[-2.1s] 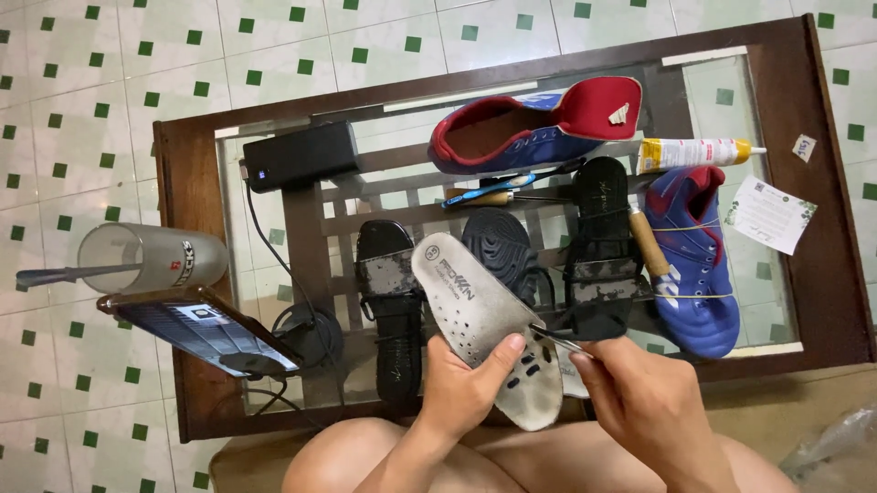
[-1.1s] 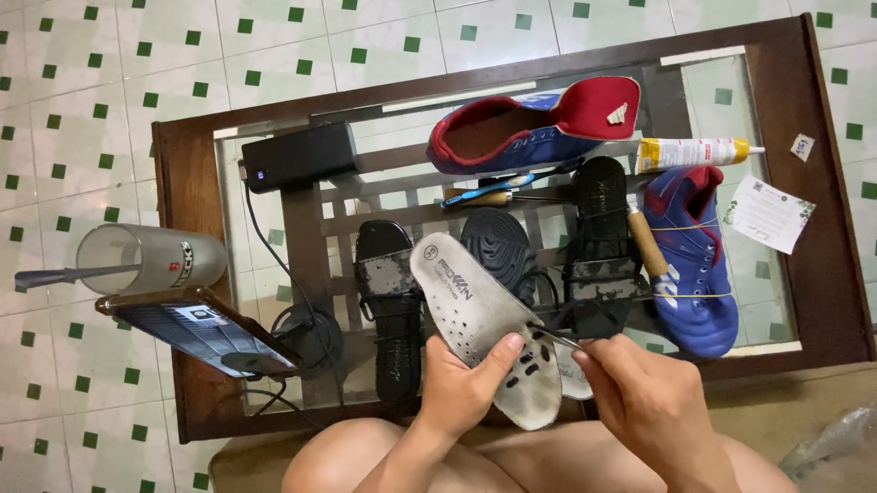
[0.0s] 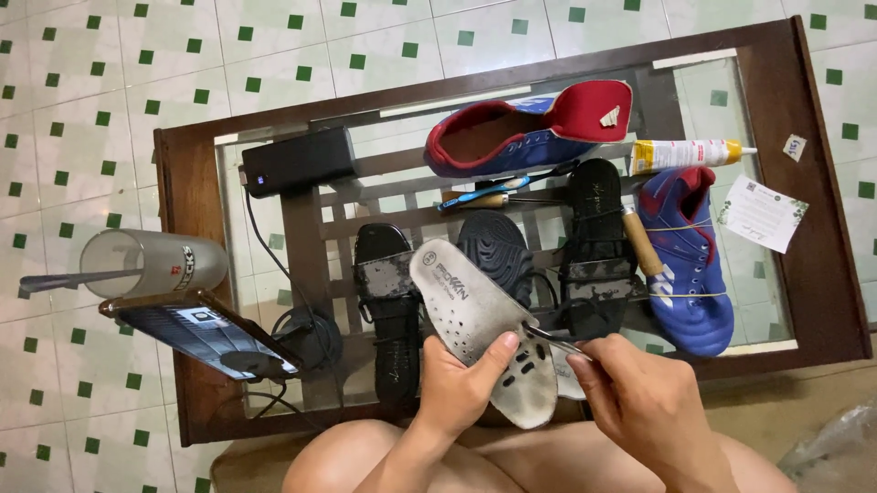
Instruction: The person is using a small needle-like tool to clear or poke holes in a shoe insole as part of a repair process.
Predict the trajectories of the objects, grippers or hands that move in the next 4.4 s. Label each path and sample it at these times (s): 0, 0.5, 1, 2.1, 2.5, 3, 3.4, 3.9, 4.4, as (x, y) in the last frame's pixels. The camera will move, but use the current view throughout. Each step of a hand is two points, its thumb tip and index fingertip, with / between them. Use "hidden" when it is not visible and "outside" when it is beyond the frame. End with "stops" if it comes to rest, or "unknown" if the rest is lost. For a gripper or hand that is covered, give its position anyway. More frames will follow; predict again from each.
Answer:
right hand: (580, 359)/(587, 361) (578, 350)/(585, 353) (583, 356)/(589, 356) (582, 358)/(587, 355) (580, 354)/(582, 353) (582, 354)/(585, 355) (579, 358)/(585, 358) (575, 349)/(578, 340) (581, 355)/(585, 356)

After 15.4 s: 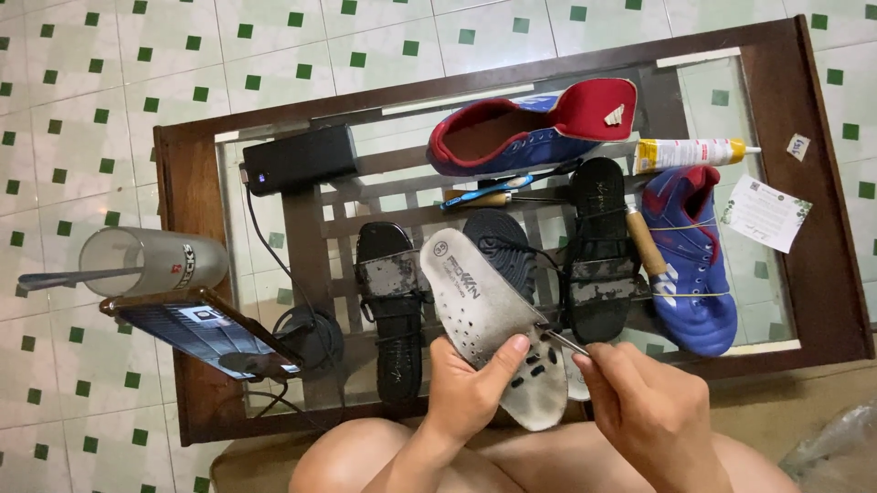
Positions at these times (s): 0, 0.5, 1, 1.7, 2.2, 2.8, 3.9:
metal tweezers: (569, 342) (567, 343) (585, 365) (570, 341) (566, 341) (564, 342) (577, 357)
right hand: (588, 356)/(592, 354) (587, 355)/(591, 354) (600, 388)/(603, 379) (586, 368)/(591, 360) (586, 362)/(587, 363) (583, 365)/(585, 362) (604, 384)/(604, 374)

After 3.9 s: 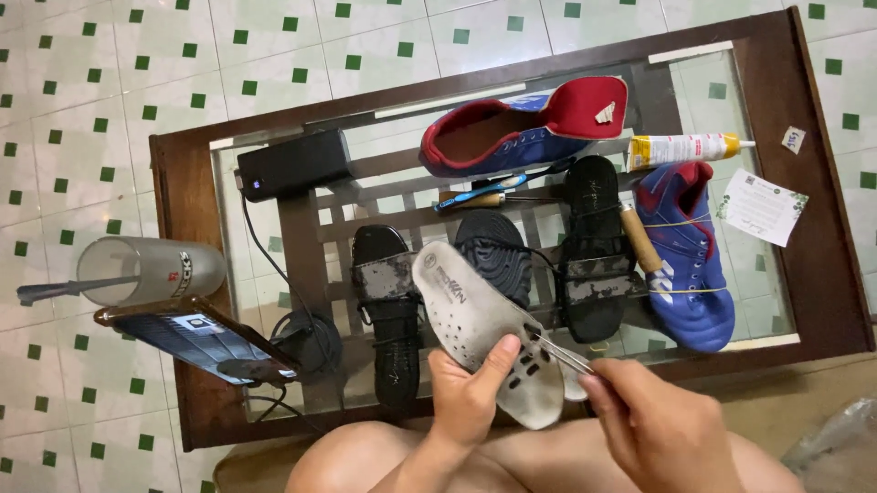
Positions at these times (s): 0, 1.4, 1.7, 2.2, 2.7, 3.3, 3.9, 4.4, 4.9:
metal tweezers: (567, 357) (567, 370) (579, 371) (568, 367) (566, 363) (561, 361) (555, 352) (561, 359) (565, 352)
left hand: (509, 345)/(514, 347) (504, 355)/(515, 342) (504, 354)/(517, 344) (506, 356)/(516, 348) (505, 354)/(515, 350) (504, 354)/(513, 347) (488, 342)/(500, 333) (486, 338)/(501, 328) (497, 347)/(503, 327)
right hand: (594, 384)/(594, 374) (598, 376)/(593, 359) (608, 380)/(605, 359) (597, 371)/(595, 356) (600, 369)/(597, 356) (600, 365)/(594, 353) (581, 378)/(579, 359) (583, 380)/(583, 353) (608, 375)/(592, 349)

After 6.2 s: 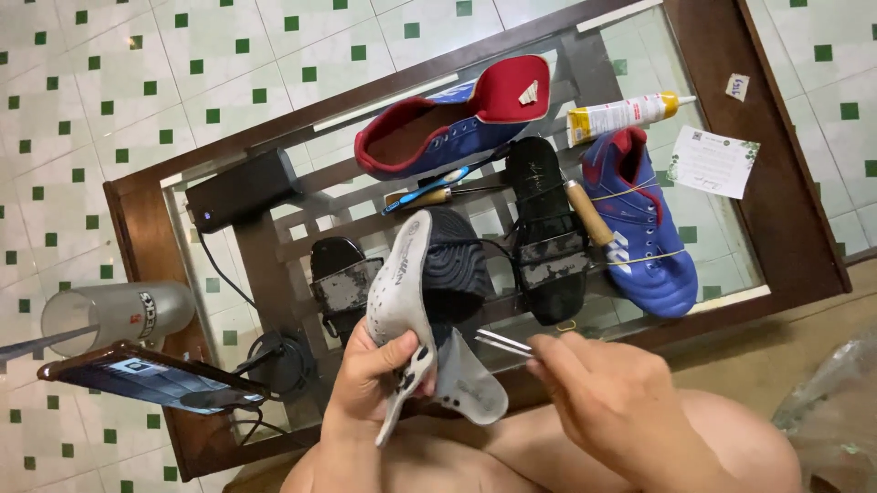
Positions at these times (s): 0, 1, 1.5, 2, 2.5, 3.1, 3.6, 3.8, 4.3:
grey perforated insole: (403, 323) (417, 323) (387, 325) (412, 318) (414, 323) (411, 322) (418, 322) (422, 322) (421, 329)
metal tweezers: (508, 344) (483, 346) (509, 292) (481, 343) (481, 347) (487, 357) (488, 359) (490, 356) (484, 328)
left hand: (413, 345)/(421, 322) (429, 342)/(433, 321) (399, 350)/(410, 325) (425, 342)/(427, 314) (430, 342)/(432, 317) (424, 341)/(434, 333) (434, 343)/(438, 331) stops
right hand: (536, 362)/(538, 344) (521, 381)/(507, 331) (543, 315)/(535, 295) (521, 358)/(514, 328) (524, 368)/(512, 332) (537, 393)/(520, 342) (532, 391)/(518, 342) (531, 386)/(518, 338) (523, 356)/(517, 323)

